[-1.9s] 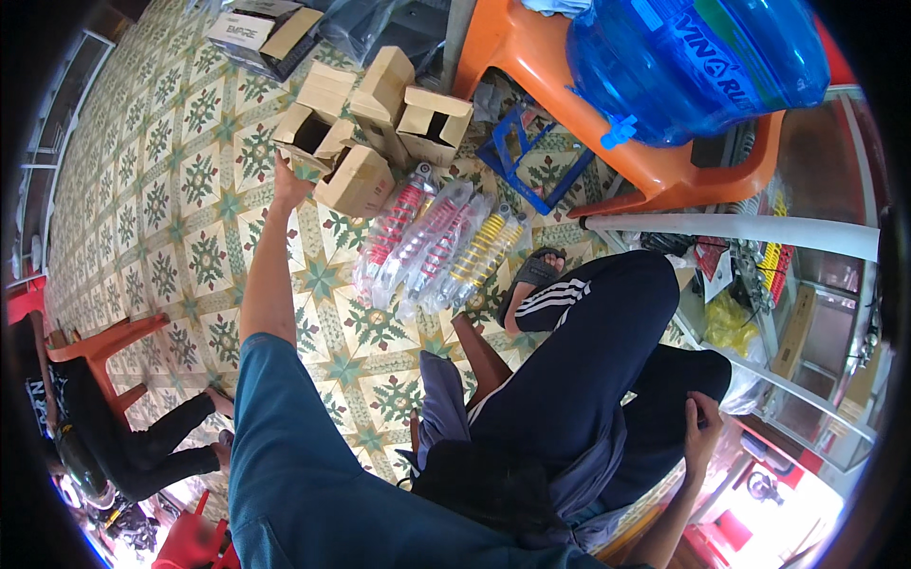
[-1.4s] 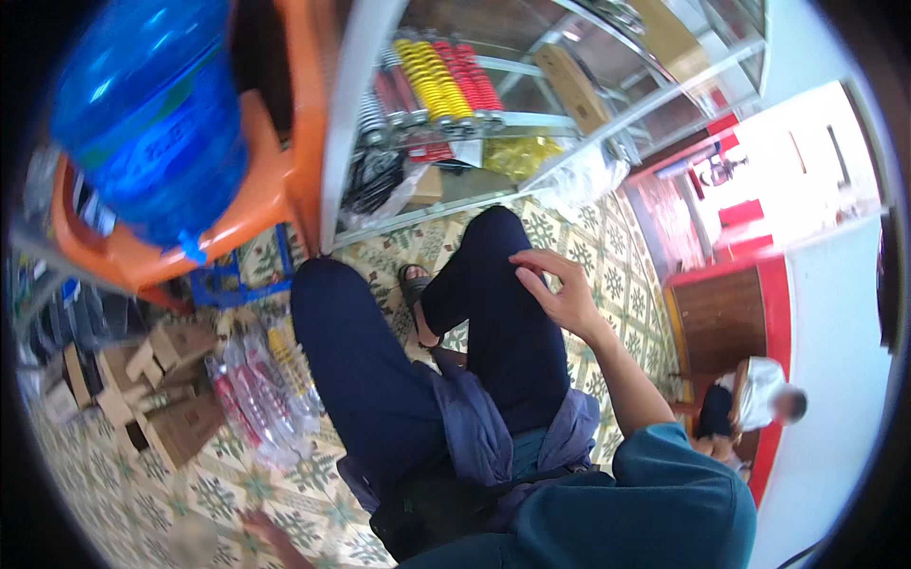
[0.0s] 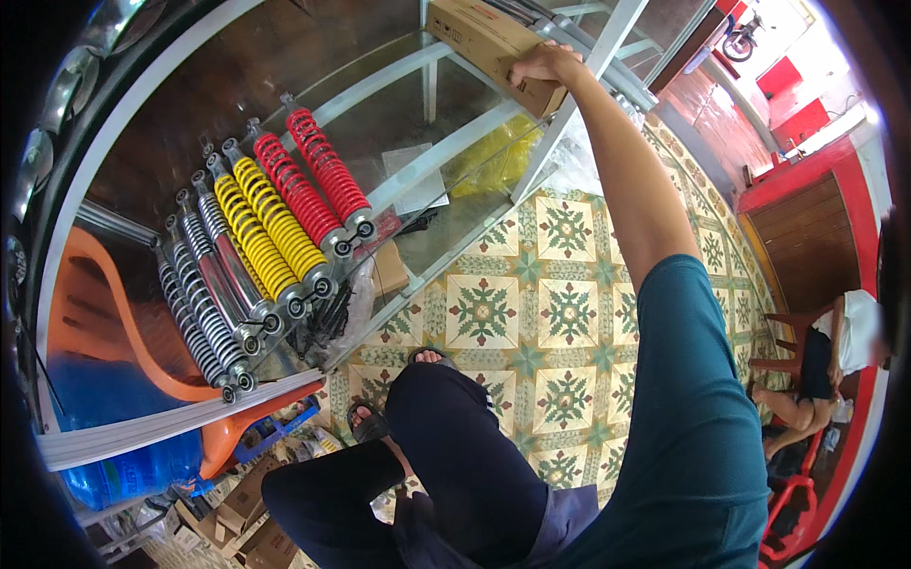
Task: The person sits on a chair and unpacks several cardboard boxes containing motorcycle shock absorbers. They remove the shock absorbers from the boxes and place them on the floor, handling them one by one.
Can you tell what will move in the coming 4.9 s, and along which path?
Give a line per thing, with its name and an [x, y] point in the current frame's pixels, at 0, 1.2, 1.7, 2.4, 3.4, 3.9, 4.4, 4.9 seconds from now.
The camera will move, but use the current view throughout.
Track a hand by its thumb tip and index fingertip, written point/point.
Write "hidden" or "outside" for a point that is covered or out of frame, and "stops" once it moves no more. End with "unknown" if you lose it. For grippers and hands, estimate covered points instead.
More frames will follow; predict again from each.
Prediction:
closed long Yamaha cardboard box: [492, 48] [494, 57] [449, 84] [474, 189] [450, 552] [447, 546] [435, 549] [413, 567]
left hand: outside/[321, 565] [327, 568]/[317, 559] outside/[313, 566] [320, 539]/[311, 517] outside/[321, 553] [301, 564]/[300, 534] [282, 566]/[280, 534] [262, 566]/[267, 539]
right hand: [511, 84]/[538, 55] [503, 83]/[532, 55] [441, 120]/[500, 87] [533, 277]/[579, 204] [580, 495]/[557, 461] [567, 526]/[546, 489] [554, 542]/[528, 506] outside

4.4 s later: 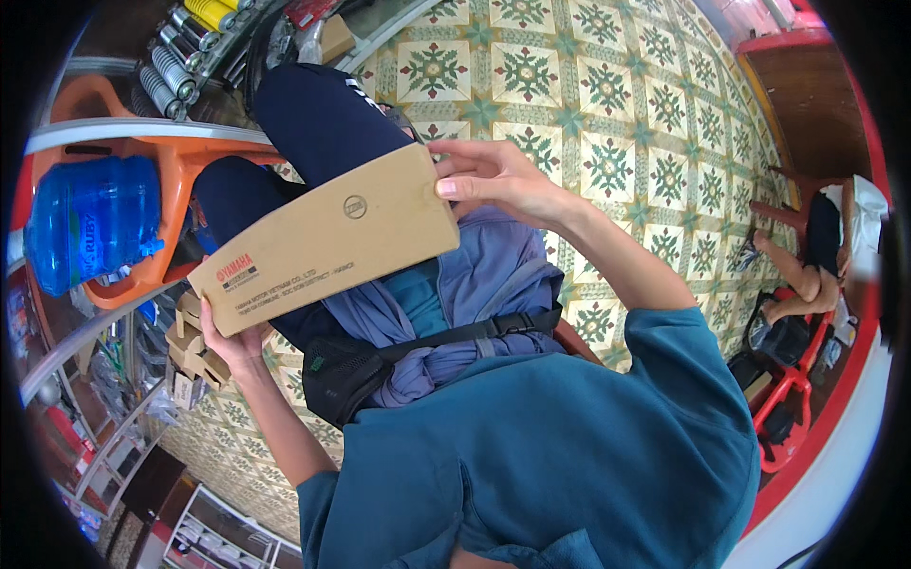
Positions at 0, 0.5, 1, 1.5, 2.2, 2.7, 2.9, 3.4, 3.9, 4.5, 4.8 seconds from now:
closed long Yamaha cardboard box: [330, 239] [302, 261] [328, 256] [323, 246] [336, 247] [338, 238] [326, 182] outside outside outside outside
left hand: [199, 301]/[207, 269] [184, 309]/[195, 278] [199, 311]/[210, 280] [235, 334]/[225, 277] [284, 338]/[259, 286] [241, 313]/[231, 263] [167, 248]/[207, 191] outside outside outside outside
right hand: [442, 189]/[424, 164] [414, 286]/[373, 193] [432, 228]/[406, 175] [477, 116]/[454, 126] [474, 80]/[453, 88] [456, 159]/[438, 131] [488, 140]/[461, 128] outside outside [497, 17]/[480, 27] [490, 51]/[472, 64]

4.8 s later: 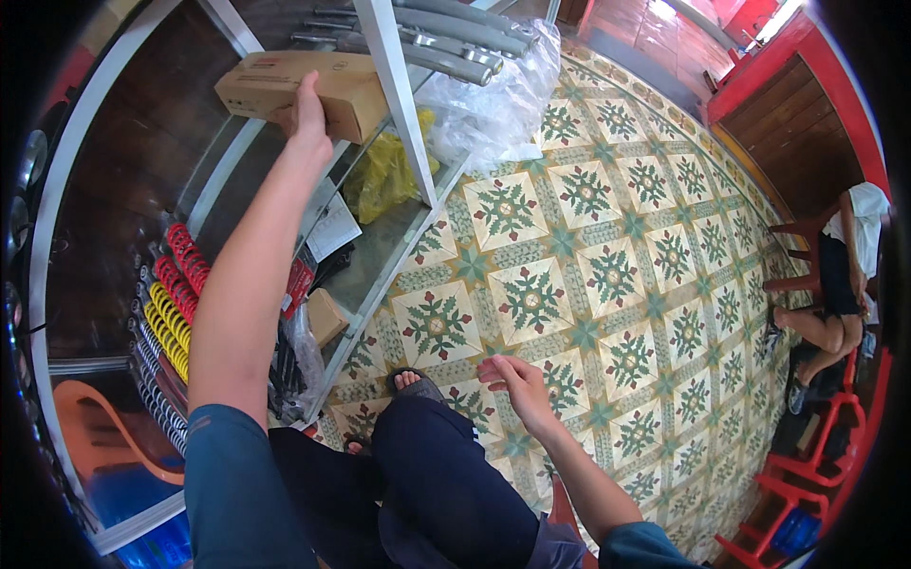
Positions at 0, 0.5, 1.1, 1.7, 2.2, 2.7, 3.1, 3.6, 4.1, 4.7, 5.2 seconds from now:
closed long Yamaha cardboard box: [302, 91] [336, 66] stops
pair of red shock absorbers in plastic bags: [351, 541] [351, 541] [351, 541] [351, 541] [351, 541] [351, 541] [351, 541] [352, 528] [350, 532] outside outside
left hand: [315, 71]/[303, 89] [342, 53]/[335, 77] [367, 104]/[374, 116] outside outside [402, 553]/[397, 552] [376, 520]/[355, 532] [381, 510]/[357, 521] [377, 515]/[362, 523] outside outside
right hand: [498, 356]/[482, 365] [493, 363]/[483, 368] [503, 369]/[493, 375] [386, 484]/[379, 472] outside [328, 520]/[324, 494] [342, 512]/[341, 491] [346, 511]/[351, 498] [346, 512]/[354, 503] outside outside

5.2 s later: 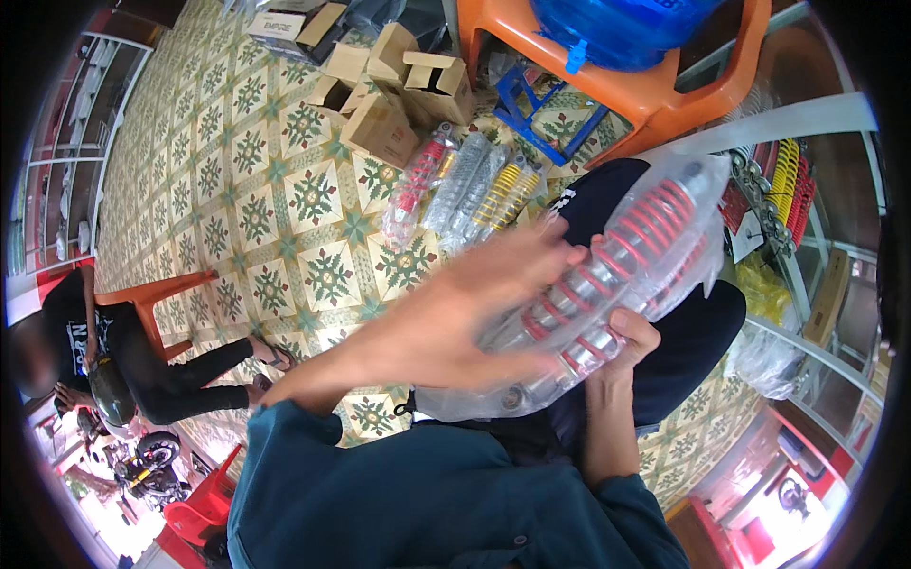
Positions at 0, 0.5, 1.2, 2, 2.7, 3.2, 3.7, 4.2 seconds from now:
pair of red shock absorbers in plastic bags: [591, 296] [654, 354] [695, 422] [610, 440] [609, 425] [610, 410] [611, 394] [602, 394]
open Yamaha cardboard box with handwriting: [380, 131] [380, 131] [552, 218] [705, 264] [692, 234] [685, 252] [663, 246] [647, 228]
left hand: [524, 373]/[548, 262] [389, 156]/[357, 119] [498, 254]/[523, 234] [615, 306]/[644, 319] [593, 291]/[609, 294] [591, 329]/[586, 336] [568, 337]/[564, 345] [677, 129]/[662, 56]
right hand: [621, 319]/[596, 238] [689, 379]/[682, 294] [710, 468]/[722, 364] [608, 477]/[582, 433] [627, 448]/[584, 416] [624, 423]/[582, 399] [624, 404]/[585, 376] [617, 380]/[581, 356]

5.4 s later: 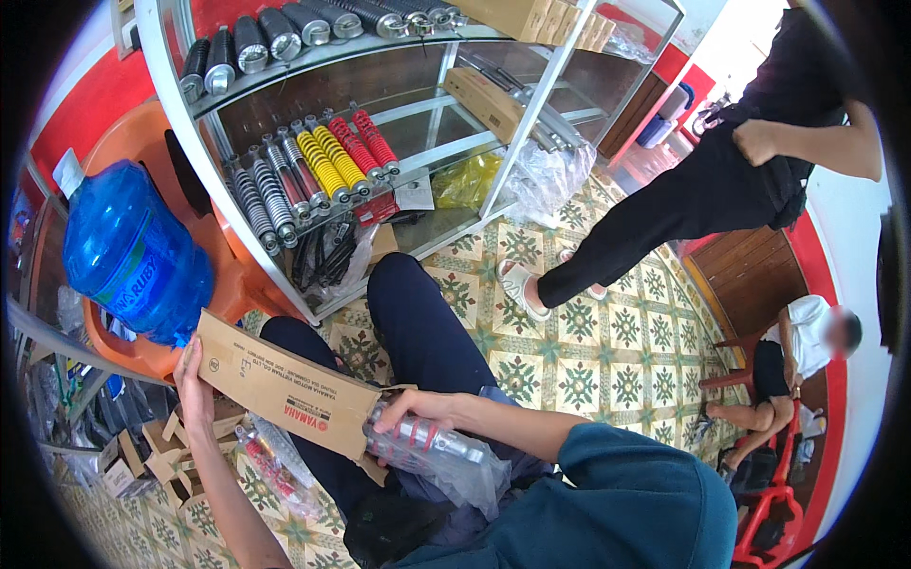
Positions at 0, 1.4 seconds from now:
open Yamaha cardboard box with handwriting: [285, 385] [296, 400]
right hand: [378, 428]/[359, 436] [458, 489]/[447, 428]

